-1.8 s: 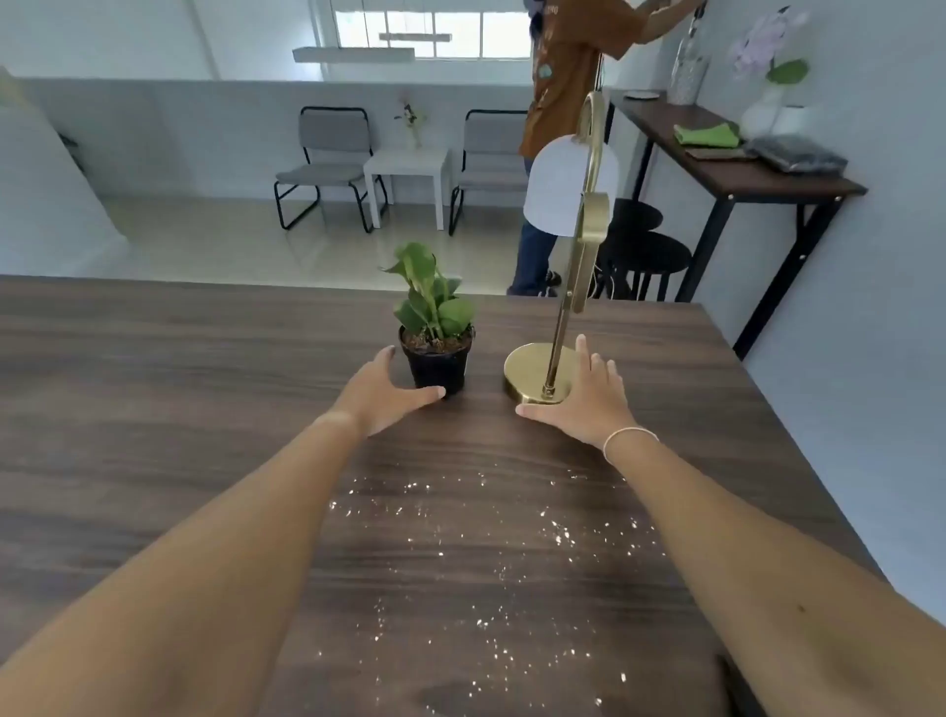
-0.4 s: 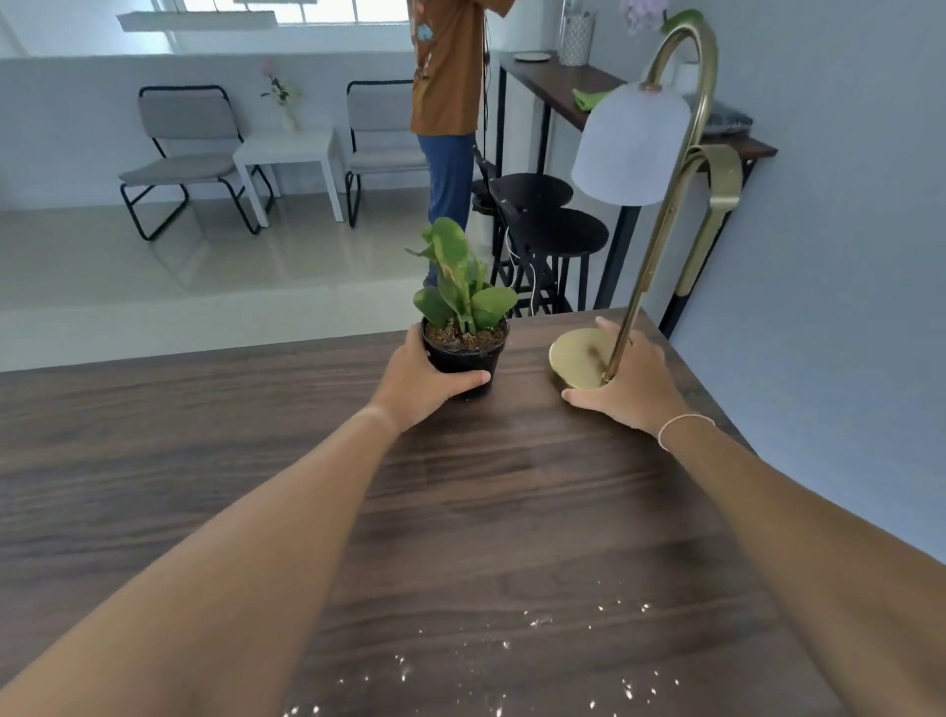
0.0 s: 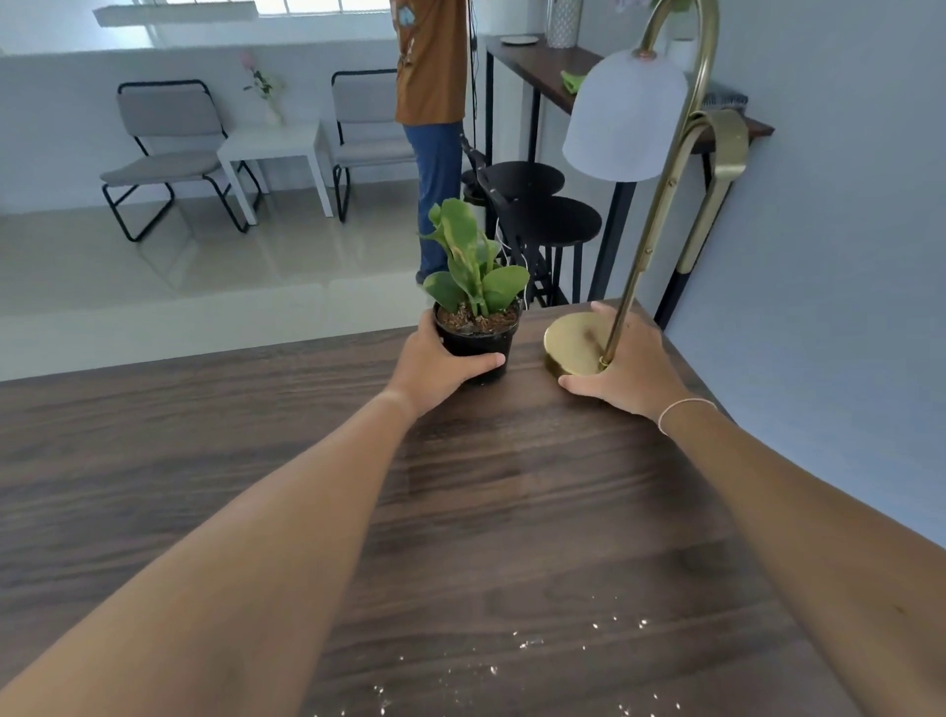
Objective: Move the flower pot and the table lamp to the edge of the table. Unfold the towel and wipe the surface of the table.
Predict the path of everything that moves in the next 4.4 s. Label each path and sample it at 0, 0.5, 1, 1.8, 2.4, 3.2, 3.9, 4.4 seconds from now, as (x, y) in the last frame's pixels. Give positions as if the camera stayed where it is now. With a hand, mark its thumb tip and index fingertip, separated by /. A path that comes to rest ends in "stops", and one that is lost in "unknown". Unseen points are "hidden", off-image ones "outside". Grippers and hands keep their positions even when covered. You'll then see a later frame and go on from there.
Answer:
left hand: (503, 356)/(458, 311) (501, 365)/(437, 314) (459, 454)/(384, 368) outside outside unknown
right hand: (557, 380)/(595, 301) (556, 389)/(612, 312) (597, 488)/(659, 369) outside outside outside outside outside

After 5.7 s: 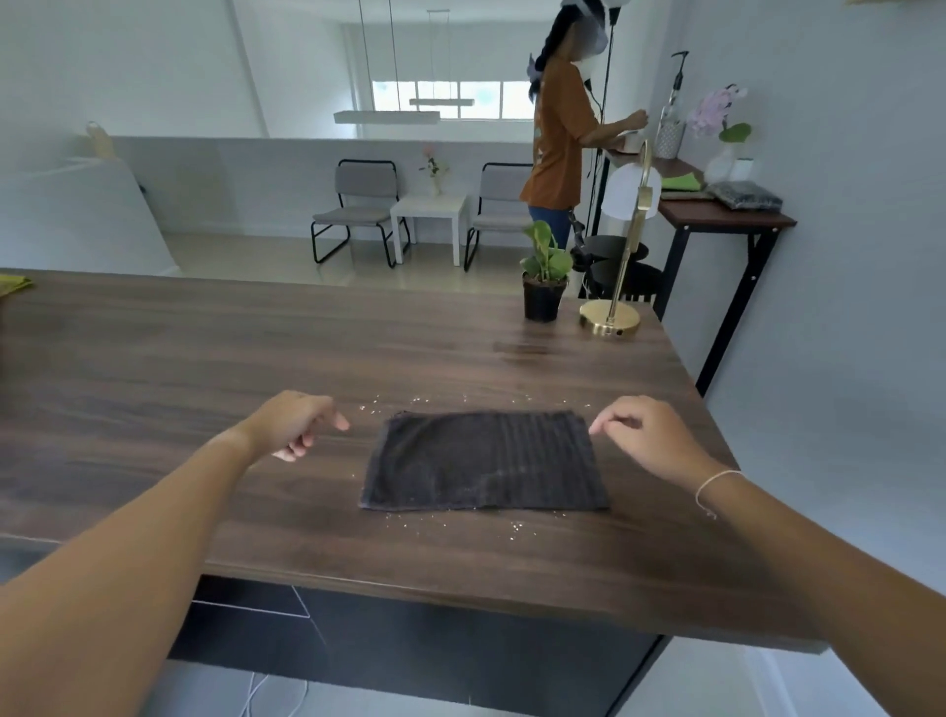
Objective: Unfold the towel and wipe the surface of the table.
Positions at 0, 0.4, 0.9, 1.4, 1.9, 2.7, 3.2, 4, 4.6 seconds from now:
dark grey towel: (485, 461) (481, 461) (455, 410) (399, 418) (447, 477) (395, 485) (374, 438) (404, 360) (363, 468)
left hand: (338, 423)/(344, 435) (460, 447)/(453, 419) (433, 399)/(431, 372) (373, 412)/(367, 383) (419, 471)/(407, 432) (363, 474)/(370, 433) (343, 426)/(349, 394) (382, 353)/(380, 331) (332, 457)/(342, 418)
right hand: (608, 425)/(590, 439) (502, 445)/(520, 416) (470, 400)/(484, 374) (409, 412)/(417, 386) (467, 472)/(467, 437) (400, 484)/(432, 442) (379, 430)/(403, 400) (412, 351)/(428, 334) (361, 468)/(402, 432)

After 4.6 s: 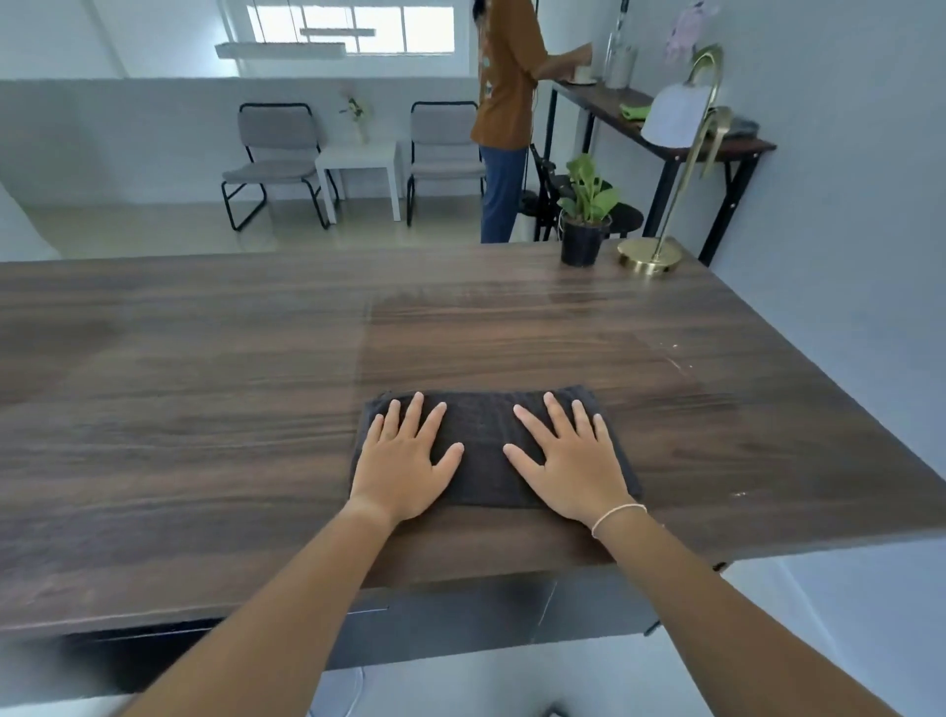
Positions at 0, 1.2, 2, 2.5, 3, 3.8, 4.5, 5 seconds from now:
dark grey towel: (485, 448) (571, 315) (674, 464) (665, 374) (648, 317) (625, 475) (517, 372) (477, 317)
left hand: (462, 443)/(441, 397) (553, 310)/(536, 287) (648, 455)/(620, 405) (649, 366)/(625, 332) (634, 309)/(612, 286) (596, 469)/(575, 416) (493, 370)/(472, 335) (458, 313)/(438, 290)
right hand: (511, 449)/(516, 402) (590, 308)/(589, 288) (704, 460)/(703, 417) (687, 364)/(686, 335) (665, 307)/(662, 287) (653, 472)/(661, 425) (534, 361)/(538, 330) (493, 306)/(494, 284)

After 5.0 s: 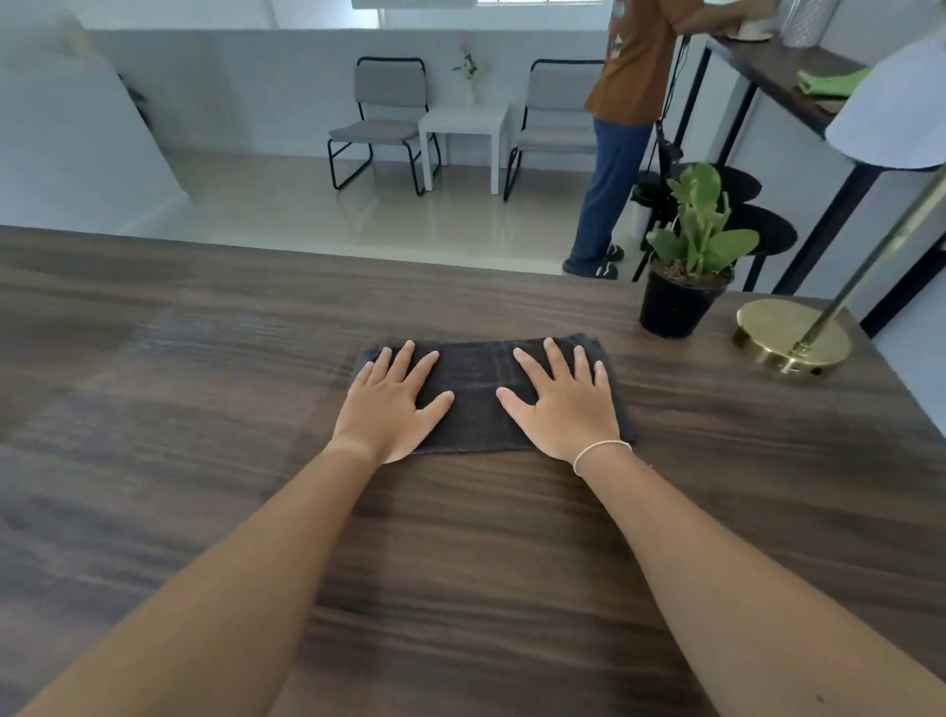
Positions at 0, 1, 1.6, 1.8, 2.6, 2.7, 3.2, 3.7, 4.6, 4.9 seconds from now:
dark grey towel: (479, 396) (363, 405) (713, 560) (571, 573) (340, 644) (460, 681) outside outside outside outside
left hand: (447, 390)/(434, 345) (325, 402)/(313, 354) (668, 557)/(642, 474) (520, 568)/(512, 484) (285, 642)/(274, 542) (403, 679)/(383, 564) outside/(687, 710) outside/(268, 618) outside/(672, 646) outside/(691, 592)
right hand: (501, 387)/(518, 346) (379, 402)/(407, 359) (755, 570)/(788, 510) (604, 580)/(650, 516) (368, 671)/(413, 572) (501, 708)/(533, 603) outside outside/(434, 663) outside outside/(861, 628)

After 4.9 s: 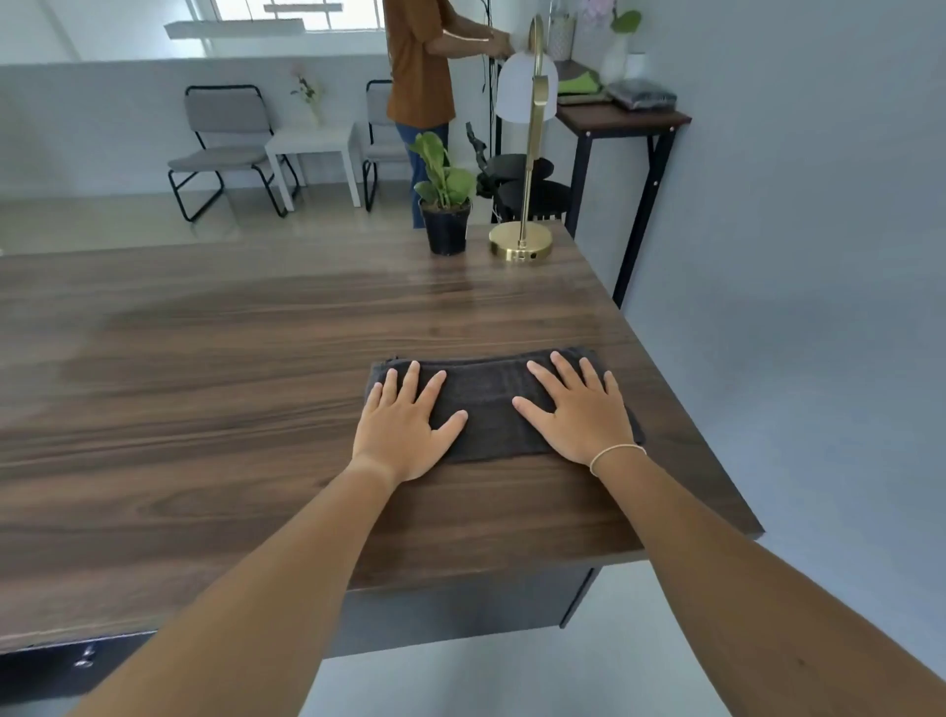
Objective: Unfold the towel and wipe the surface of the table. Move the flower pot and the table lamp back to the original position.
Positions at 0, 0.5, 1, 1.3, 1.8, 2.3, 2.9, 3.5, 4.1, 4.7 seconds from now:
dark grey towel: (492, 407) (498, 344) (502, 314) (498, 325) (518, 385) (545, 432) (525, 451) stops
left hand: (461, 410)/(441, 365) (465, 330)/(451, 299) (469, 299)/(458, 274) (466, 317)/(452, 289) (493, 393)/(468, 352) (504, 451)/(480, 398) (462, 389)/(449, 366) (440, 290)/(421, 273) (443, 252)/(417, 230) (466, 229)/(439, 214)
right hand: (518, 397)/(530, 360) (512, 326)/(525, 300) (512, 294)/(526, 273) (513, 310)/(527, 288) (550, 377)/(555, 343) (574, 434)/(583, 391) (567, 377)/(577, 365) (537, 275)/(554, 259) (500, 255)/(541, 230) (493, 253)/(530, 208)

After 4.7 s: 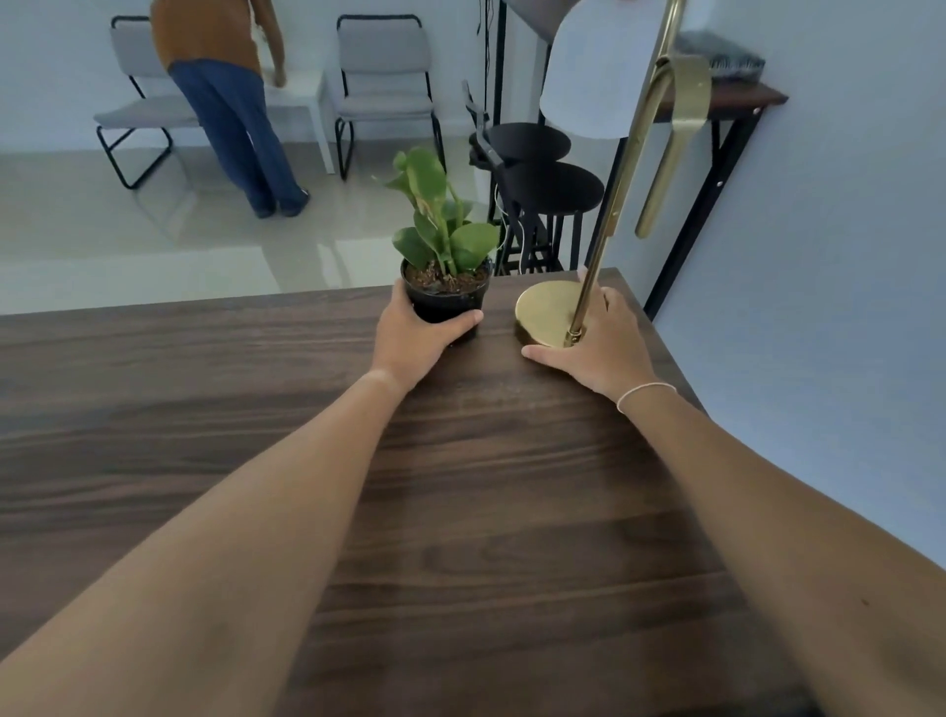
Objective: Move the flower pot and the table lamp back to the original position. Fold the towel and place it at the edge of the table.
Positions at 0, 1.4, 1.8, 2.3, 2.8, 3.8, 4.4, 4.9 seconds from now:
green plant in black pot: (443, 257) (182, 377) (171, 387) (146, 423) stops
gold table lamp with white shade: (621, 177) (407, 244) (396, 251) (349, 302) stops
left hand: (482, 313)/(434, 277) (231, 454)/(196, 383) (217, 477)/(179, 403) (220, 689)/(153, 577) outside outside outside outside
right hand: (524, 346)/(583, 266) (345, 456)/(404, 375) (351, 485)/(421, 378) (465, 680)/(525, 510) outside outside outside outside

